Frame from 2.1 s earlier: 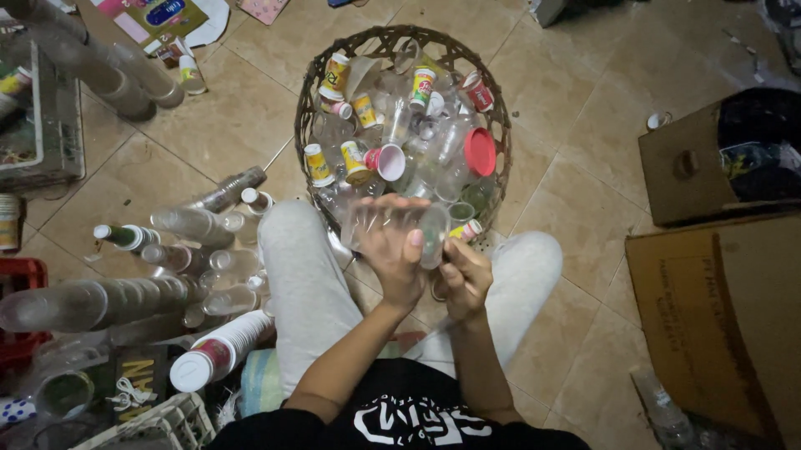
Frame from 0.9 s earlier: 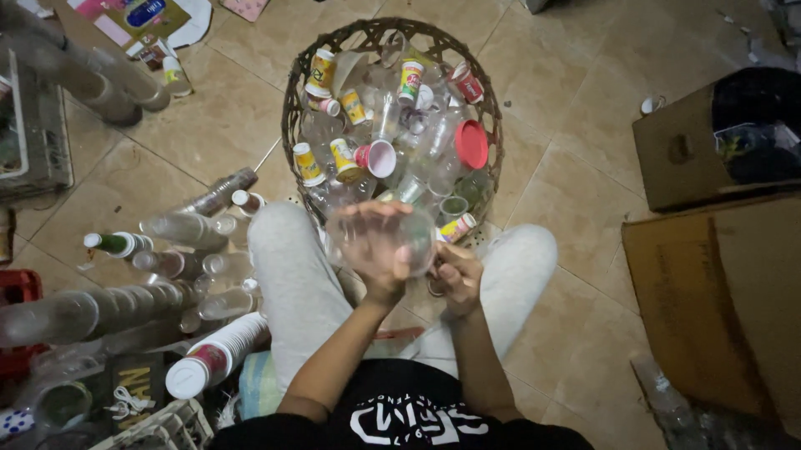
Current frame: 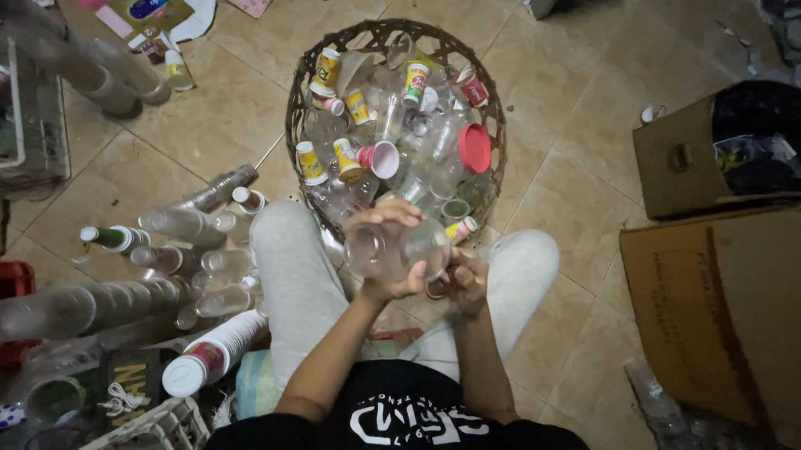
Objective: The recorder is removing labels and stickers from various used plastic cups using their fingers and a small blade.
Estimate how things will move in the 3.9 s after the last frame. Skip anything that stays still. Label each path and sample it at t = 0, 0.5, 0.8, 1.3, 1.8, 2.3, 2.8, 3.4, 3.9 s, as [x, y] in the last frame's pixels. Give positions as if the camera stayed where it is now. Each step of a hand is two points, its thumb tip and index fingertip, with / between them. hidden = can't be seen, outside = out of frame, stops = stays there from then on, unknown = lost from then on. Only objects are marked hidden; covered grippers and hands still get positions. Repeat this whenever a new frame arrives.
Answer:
clear plastic cup: [397, 250] [399, 248] [397, 247] [408, 258] [378, 242] [376, 231] [362, 253] [229, 307] [234, 297]
red utility knife: [449, 271] [450, 267] [448, 263] [465, 258] [440, 267] [432, 263] [420, 259] [350, 284] [329, 288]
left hand: [430, 259]/[382, 220] [433, 254]/[386, 223] [431, 253]/[387, 224] [443, 272]/[402, 237] [411, 238]/[350, 216] [375, 222]/[345, 203] [383, 244]/[327, 229] [223, 292]/[203, 306] [247, 286]/[211, 294]
right hand: [463, 266]/[444, 248] [461, 257]/[457, 232] [458, 254]/[455, 232] [483, 243]/[470, 213] [423, 282]/[415, 267] [411, 276]/[408, 266] [420, 253]/[414, 234] [338, 247]/[315, 243] [326, 251]/[309, 260]

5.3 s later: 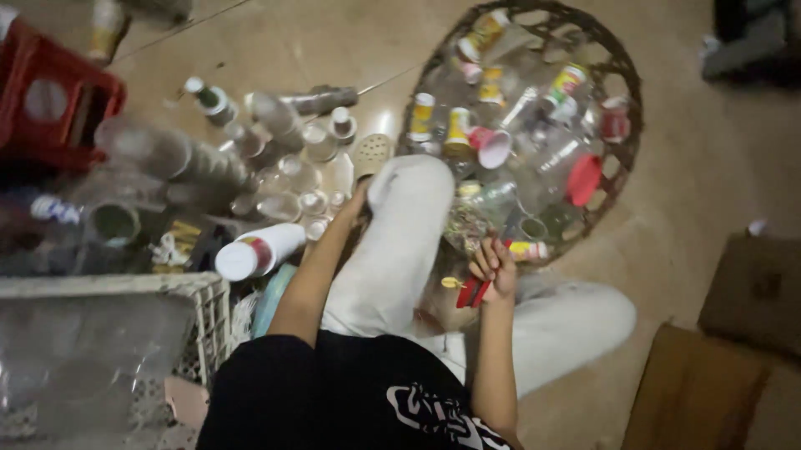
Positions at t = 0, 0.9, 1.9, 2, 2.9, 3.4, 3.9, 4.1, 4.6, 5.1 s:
clear plastic cup: hidden hidden [463, 182] [457, 180] [545, 194] [589, 212] [606, 195] [560, 202] [547, 216] [528, 211]
red utility knife: [477, 283] [528, 262] [530, 262] [532, 264] [567, 261] [632, 277] [614, 298] [580, 286] [562, 287] [568, 282]
left hand: [375, 176]/[375, 176] [548, 251]/[573, 229] [492, 200]/[487, 186] [471, 196]/[462, 174] [526, 187]/[533, 187] [577, 209]/[589, 209] [604, 173]/[618, 147] [557, 197]/[565, 163] [548, 223]/[539, 171] [538, 209]/[527, 179]
right hand: [498, 241]/[493, 241] [554, 257]/[549, 244] [562, 238]/[557, 224] [562, 241]/[559, 222] [545, 238]/[568, 225] [598, 240]/[616, 238] [657, 277]/[668, 252] [576, 279]/[589, 264] [532, 267]/[535, 272] [544, 257]/[547, 265]

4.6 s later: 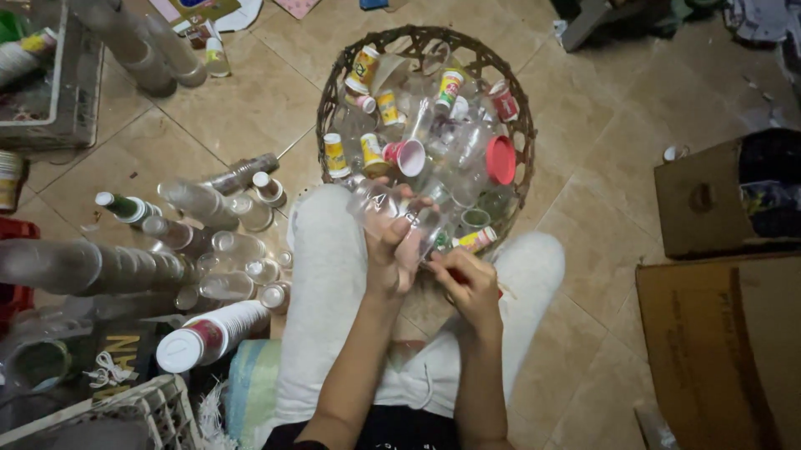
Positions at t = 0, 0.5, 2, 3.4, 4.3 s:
clear plastic cup: [398, 217] [394, 217] [410, 232] [414, 234] [401, 224]
left hand: [404, 223]/[385, 178] [404, 211]/[391, 187] [408, 212]/[415, 203] [405, 207]/[422, 205] [396, 212]/[405, 197]
right hand: [427, 266]/[433, 269] [434, 252]/[441, 259] [446, 257]/[451, 257] [445, 261]/[446, 257] [431, 268]/[436, 265]

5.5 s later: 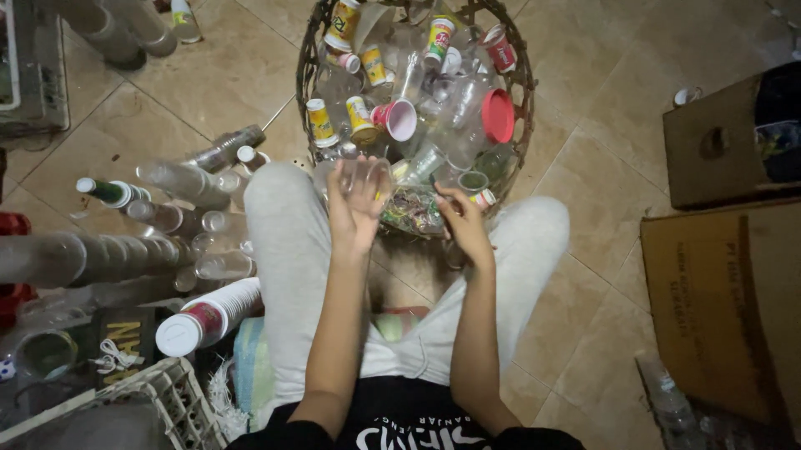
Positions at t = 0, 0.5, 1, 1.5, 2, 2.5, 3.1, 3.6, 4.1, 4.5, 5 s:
clear plastic cup: [354, 184] [368, 184] [376, 184] [393, 192] [402, 196] [376, 189] [372, 178] [365, 190] [366, 196] [389, 202] [396, 186]
red utility knife: [453, 210] [455, 220] [467, 240] [444, 247] [451, 241] [464, 213] [455, 216] [429, 243] [436, 238] [453, 227] [460, 221]
left hand: [337, 162]/[349, 162] [351, 164]/[362, 163] [360, 161]/[376, 158] [376, 182]/[383, 140] [386, 194]/[388, 145] [359, 186]/[359, 147] [352, 177]/[366, 145] [337, 181]/[355, 151] [358, 189]/[354, 156] [397, 184]/[395, 165] [387, 170]/[393, 167]
right hand: [439, 200]/[436, 190] [443, 203]/[442, 190] [456, 196]/[454, 191] [417, 227]/[430, 208] [434, 216]/[446, 209] [430, 205]/[451, 191] [425, 204]/[440, 188] [403, 247]/[402, 226] [415, 236]/[413, 227] [435, 220]/[434, 205] [446, 218]/[448, 198]

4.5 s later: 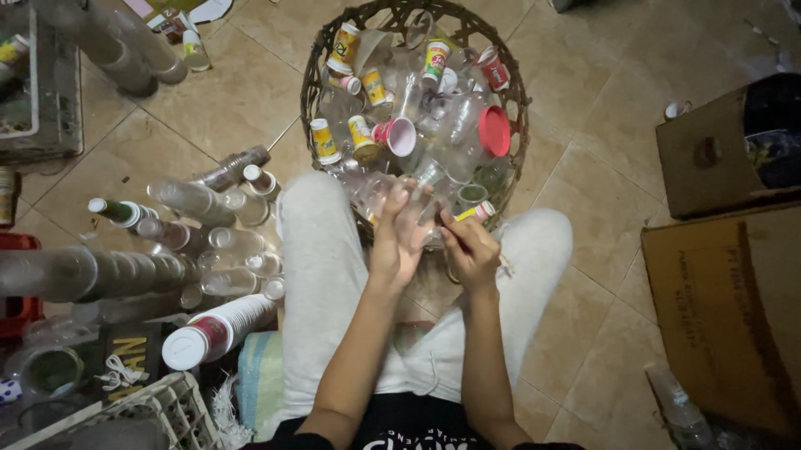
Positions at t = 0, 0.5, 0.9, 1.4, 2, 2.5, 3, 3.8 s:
clear plastic cup: [400, 210] [407, 195] [452, 185] [452, 185] [452, 185] [452, 185] [440, 198] [413, 190]
red utility knife: [461, 238] [467, 232] [471, 224] [470, 209] [487, 204] [470, 233] [468, 232] [467, 243]
left hand: [407, 196]/[404, 178] [396, 183]/[402, 180] [400, 195]/[374, 176] [250, 376]/[256, 375] [242, 415]/[257, 409] [420, 183]/[407, 178] [392, 175]/[411, 167] [378, 178]/[394, 168]
right hand: [443, 230]/[442, 217] [454, 229]/[455, 210] [454, 214]/[472, 196] [454, 205]/[472, 185] [468, 203]/[484, 188] [464, 212]/[490, 196] [436, 229]/[464, 202] [494, 212]/[485, 195]

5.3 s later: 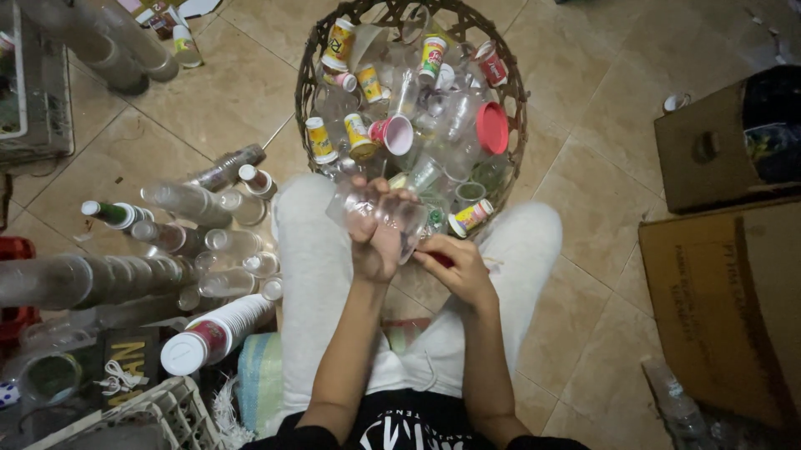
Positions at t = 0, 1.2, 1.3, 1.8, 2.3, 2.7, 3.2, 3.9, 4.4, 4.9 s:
clear plastic cup: [377, 219] [388, 205] [377, 199] [365, 196] [366, 195] [385, 193] [416, 198] [417, 201] [414, 197] [375, 215]
red utility knife: [441, 257] [472, 236] [470, 233] [466, 244] [468, 249] [456, 253] [465, 247] [464, 245] [475, 241] [449, 263]
left hand: [372, 219]/[361, 178] [378, 184]/[388, 180] [366, 181]/[376, 178] [349, 177]/[359, 173] [352, 178]/[364, 172] [379, 187]/[379, 172] [422, 207]/[403, 176] [433, 212]/[396, 178] [431, 211]/[384, 166] [408, 213]/[321, 189]
right hand: [417, 257]/[418, 250] [453, 226]/[453, 216] [455, 226]/[455, 213] [474, 207]/[472, 189] [471, 201]/[468, 216] [451, 207]/[455, 219] [449, 226]/[454, 214] [452, 223]/[454, 218] [461, 219]/[470, 207] [429, 263]/[430, 246]

